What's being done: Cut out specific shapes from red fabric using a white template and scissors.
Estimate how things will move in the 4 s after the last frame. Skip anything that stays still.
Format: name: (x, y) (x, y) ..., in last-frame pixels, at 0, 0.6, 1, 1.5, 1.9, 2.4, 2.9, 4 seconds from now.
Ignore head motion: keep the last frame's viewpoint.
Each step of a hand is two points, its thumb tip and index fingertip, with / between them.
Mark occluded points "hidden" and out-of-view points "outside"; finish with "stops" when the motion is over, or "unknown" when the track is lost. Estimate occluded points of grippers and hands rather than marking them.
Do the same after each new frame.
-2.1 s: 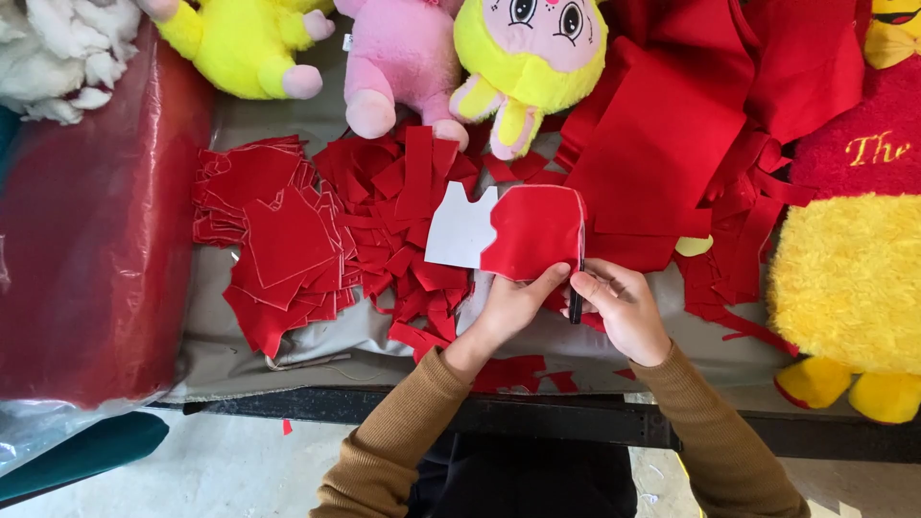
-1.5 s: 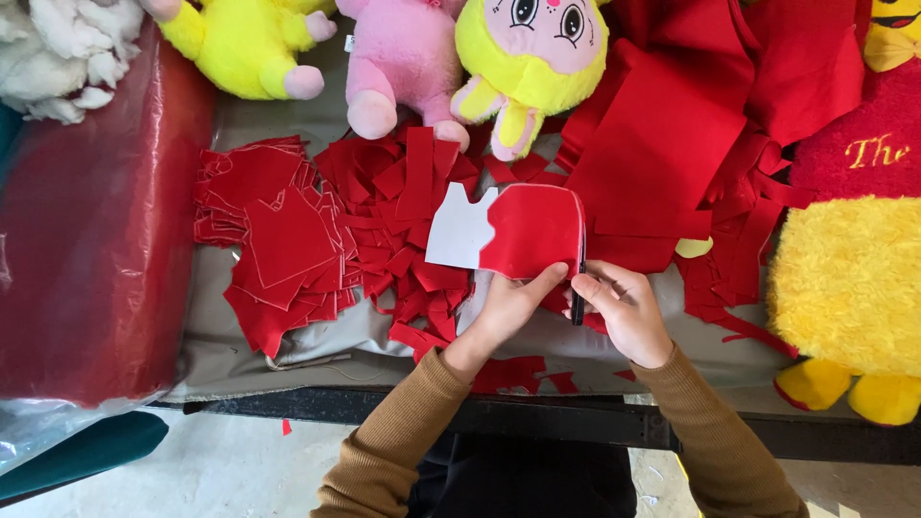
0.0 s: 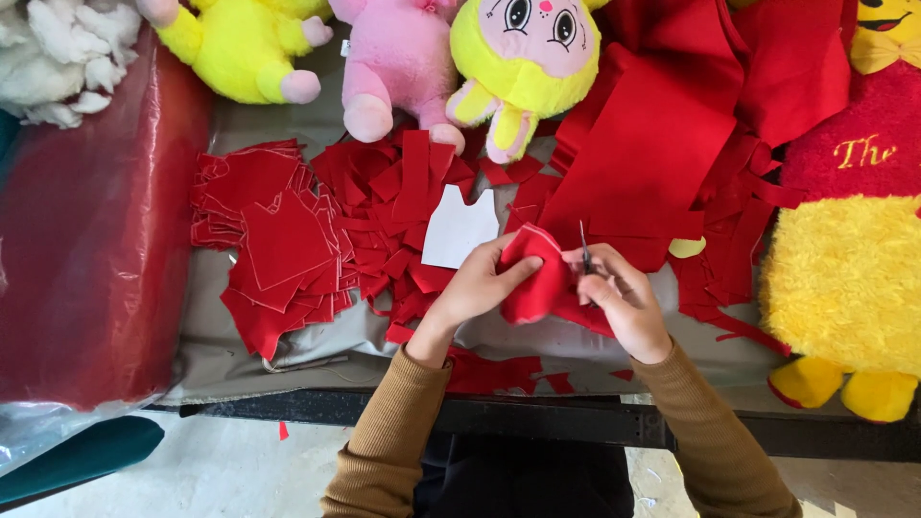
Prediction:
black-handled thread snips: (586, 256) (572, 272) stops
right hand: (583, 280)/(567, 266) (579, 277)/(561, 286) (577, 277)/(564, 286) (578, 275)/(569, 289) (581, 274)/(581, 292) (578, 273)/(576, 290) stops

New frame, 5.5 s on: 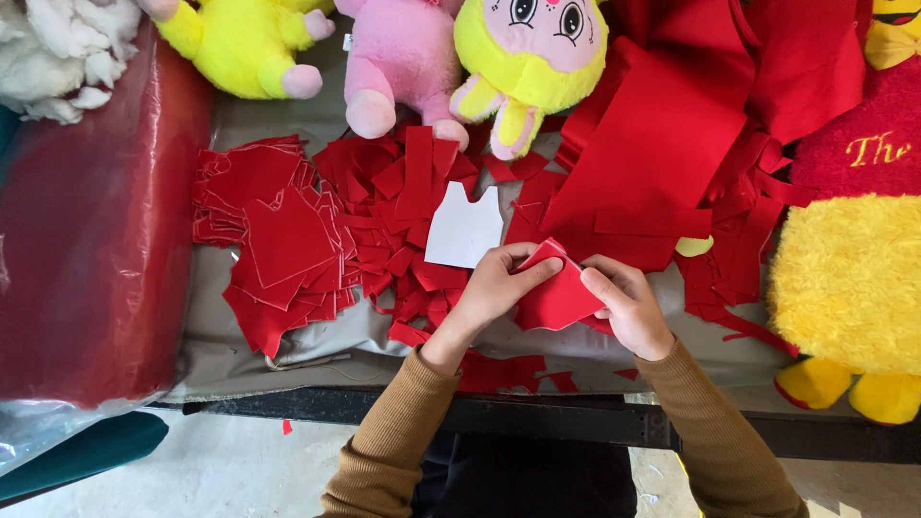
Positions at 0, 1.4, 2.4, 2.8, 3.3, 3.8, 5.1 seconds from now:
right hand: (575, 269)/(566, 279) (582, 273)/(574, 285) (585, 264)/(576, 273) (598, 270)/(592, 287) (599, 271)/(592, 292) (599, 271)/(592, 290) (599, 274)/(586, 286)

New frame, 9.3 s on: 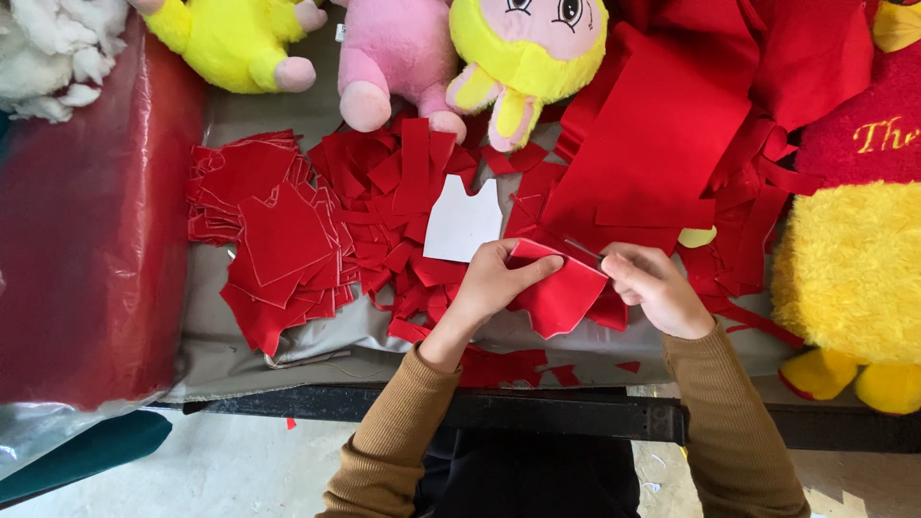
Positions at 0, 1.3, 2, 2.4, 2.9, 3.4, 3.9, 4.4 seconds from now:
small red fabric cutout: (557, 288) (560, 249) (413, 216) (244, 179) (248, 172) stops
black-handled thread snips: (593, 253) (632, 214) (606, 223) (602, 224) (644, 219) (676, 213) (706, 220) (746, 225)
long red fabric strip: (659, 134) (659, 134) (659, 134) (659, 134) (659, 134) (669, 151) (645, 151) (625, 141)
left hand: (564, 260)/(557, 257) (499, 210)/(534, 221) (409, 217)/(392, 187) (247, 197)/(200, 166) (491, 200)/(484, 165) (584, 272)/(556, 224) (543, 218)/(537, 210) (501, 203)/(502, 202)
right hand: (605, 259)/(603, 282) (613, 228)/(618, 234) (592, 238)/(591, 238) (589, 241)/(587, 238) (622, 220)/(630, 225) (613, 240)/(664, 219) (656, 219)/(694, 193) (714, 204)/(746, 216)

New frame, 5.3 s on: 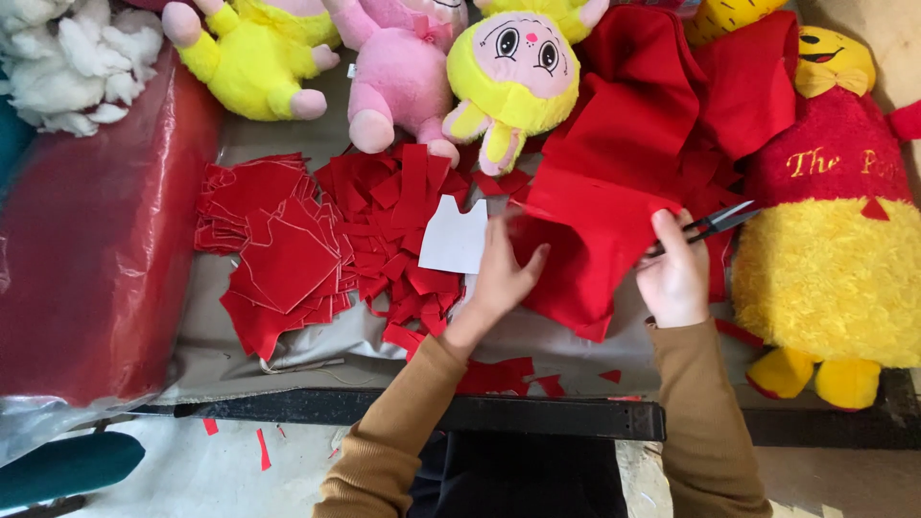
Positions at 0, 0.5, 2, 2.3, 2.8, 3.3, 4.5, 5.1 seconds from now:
black-handled thread snips: (708, 226) (688, 239) (626, 274) (661, 243) (619, 255) (692, 224) (627, 253) (723, 229)
long red fabric strip: (612, 173) (611, 175) (566, 201) (580, 203) (584, 218) (611, 211) (609, 193) (637, 198)
left hand: (547, 246)/(523, 212) (537, 227)/(547, 226) (503, 192)/(503, 187) (538, 226)/(536, 234) (515, 304)/(499, 301) (587, 382)/(580, 381) (542, 269)/(515, 269) (512, 271)/(518, 221)
right hand: (650, 200)/(668, 219) (653, 221)/(654, 249) (600, 286)/(620, 300) (621, 242)/(629, 254) (605, 266)/(619, 284) (665, 216)/(672, 235) (598, 249)/(615, 254) (674, 243)/(684, 239)

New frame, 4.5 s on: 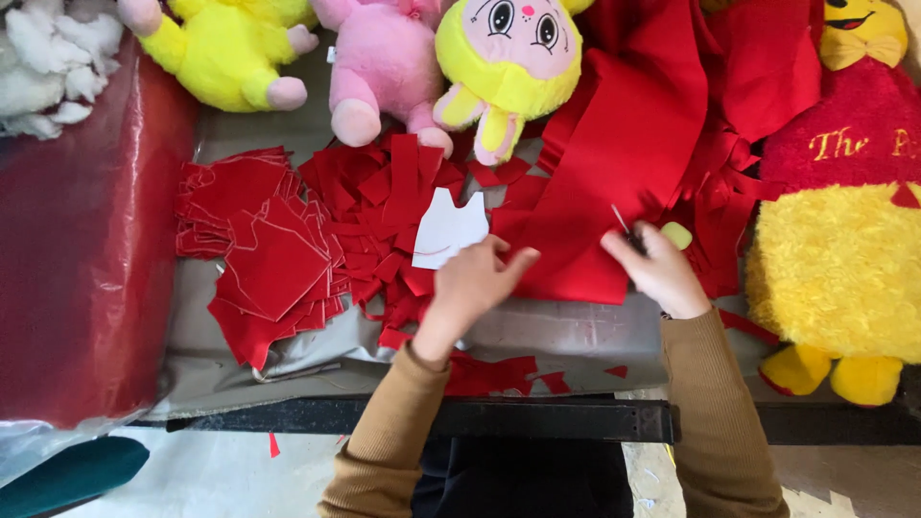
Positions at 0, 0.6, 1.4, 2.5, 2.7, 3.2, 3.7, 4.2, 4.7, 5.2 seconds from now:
black-handled thread snips: (630, 235) (734, 207) (687, 214) (681, 217) (698, 213) (652, 225) (664, 220) (679, 198) (649, 201) (606, 211)
long red fabric strip: (612, 173) (641, 177) (625, 169) (617, 169) (619, 167) (606, 161) (603, 169) (603, 185) (593, 189) (574, 187)
white vest-shaped template: (450, 230) (450, 230) (450, 230) (450, 230) (450, 230) (450, 230) (450, 230) (442, 270) (433, 255) (437, 238)
left hand: (539, 255)/(512, 255) (509, 256)/(515, 203) (510, 250)/(519, 223) (502, 183)/(527, 170) (521, 177)/(451, 131) (535, 173)/(462, 123) (547, 265)/(536, 260) (554, 257)/(528, 245) (509, 265)/(525, 227) (520, 219)/(535, 193)
right hand: (600, 231)/(618, 235) (681, 223)/(692, 219) (647, 237)/(662, 244) (633, 239)/(653, 232) (651, 241)/(660, 226) (614, 229)/(626, 230) (623, 226)/(645, 249) (629, 207)/(650, 202) (584, 197)/(605, 197) (558, 223)/(557, 216)

